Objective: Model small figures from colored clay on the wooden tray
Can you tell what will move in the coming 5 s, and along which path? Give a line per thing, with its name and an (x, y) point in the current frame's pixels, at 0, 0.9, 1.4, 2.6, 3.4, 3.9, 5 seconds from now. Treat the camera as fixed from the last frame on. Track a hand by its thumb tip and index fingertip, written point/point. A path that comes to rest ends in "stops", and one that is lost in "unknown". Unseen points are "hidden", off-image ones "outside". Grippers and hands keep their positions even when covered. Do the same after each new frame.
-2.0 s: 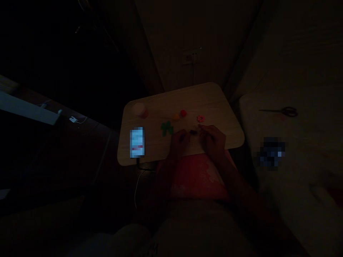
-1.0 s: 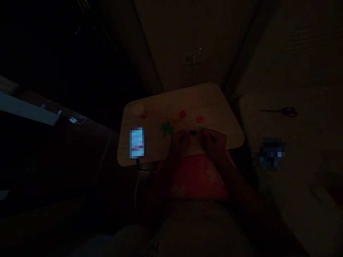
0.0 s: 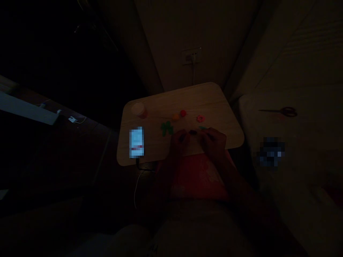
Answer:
left hand: (190, 134)/(187, 141) (190, 134)/(186, 141) (190, 133)/(187, 141) (191, 133)/(190, 138) (194, 135)/(194, 128) (191, 133)/(189, 130) (190, 133)/(189, 131)
right hand: (200, 133)/(199, 135) (200, 133)/(201, 132) (207, 129)/(202, 130) (204, 131)/(199, 127) (206, 129)/(202, 130) (202, 131)/(201, 128) (202, 131)/(200, 128)

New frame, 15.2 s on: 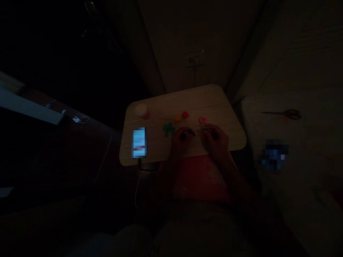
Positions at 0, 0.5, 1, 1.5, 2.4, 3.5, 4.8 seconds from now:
right hand: (204, 132)/(204, 127) (206, 131)/(203, 132) (202, 134)/(203, 133) (202, 134)/(201, 133) (202, 135)/(200, 132) (199, 137)/(199, 135) (199, 136)/(198, 132)

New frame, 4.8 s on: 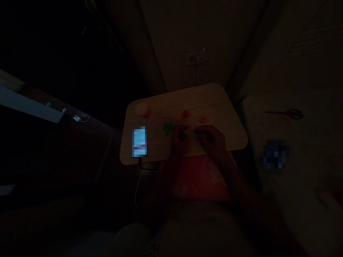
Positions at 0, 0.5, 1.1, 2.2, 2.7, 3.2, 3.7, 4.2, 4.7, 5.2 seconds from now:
left hand: (189, 135)/(187, 129) (191, 132)/(190, 129) (196, 134)/(192, 142) (190, 131)/(187, 141) stops
right hand: (199, 136)/(198, 131) (198, 138)/(199, 128) (194, 141)/(193, 137) (206, 133)/(202, 131) (201, 135)/(202, 134) (206, 132)/(201, 132) (201, 135)/(203, 136) (207, 132)/(204, 138) (208, 131)/(204, 128) (206, 132)/(202, 132)

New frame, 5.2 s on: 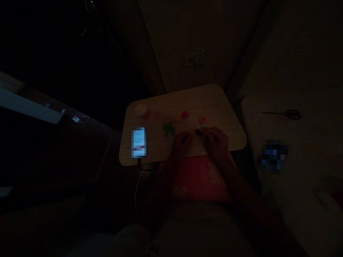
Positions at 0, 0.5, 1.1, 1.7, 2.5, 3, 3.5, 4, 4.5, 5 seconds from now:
right hand: (205, 132)/(201, 133) (201, 135)/(203, 138) (205, 133)/(203, 127) (199, 136)/(203, 137) (208, 132)/(201, 128) (208, 131)/(205, 140) (207, 131)/(203, 128) (202, 135)/(207, 138) (206, 132)/(202, 134) (206, 132)/(203, 124)

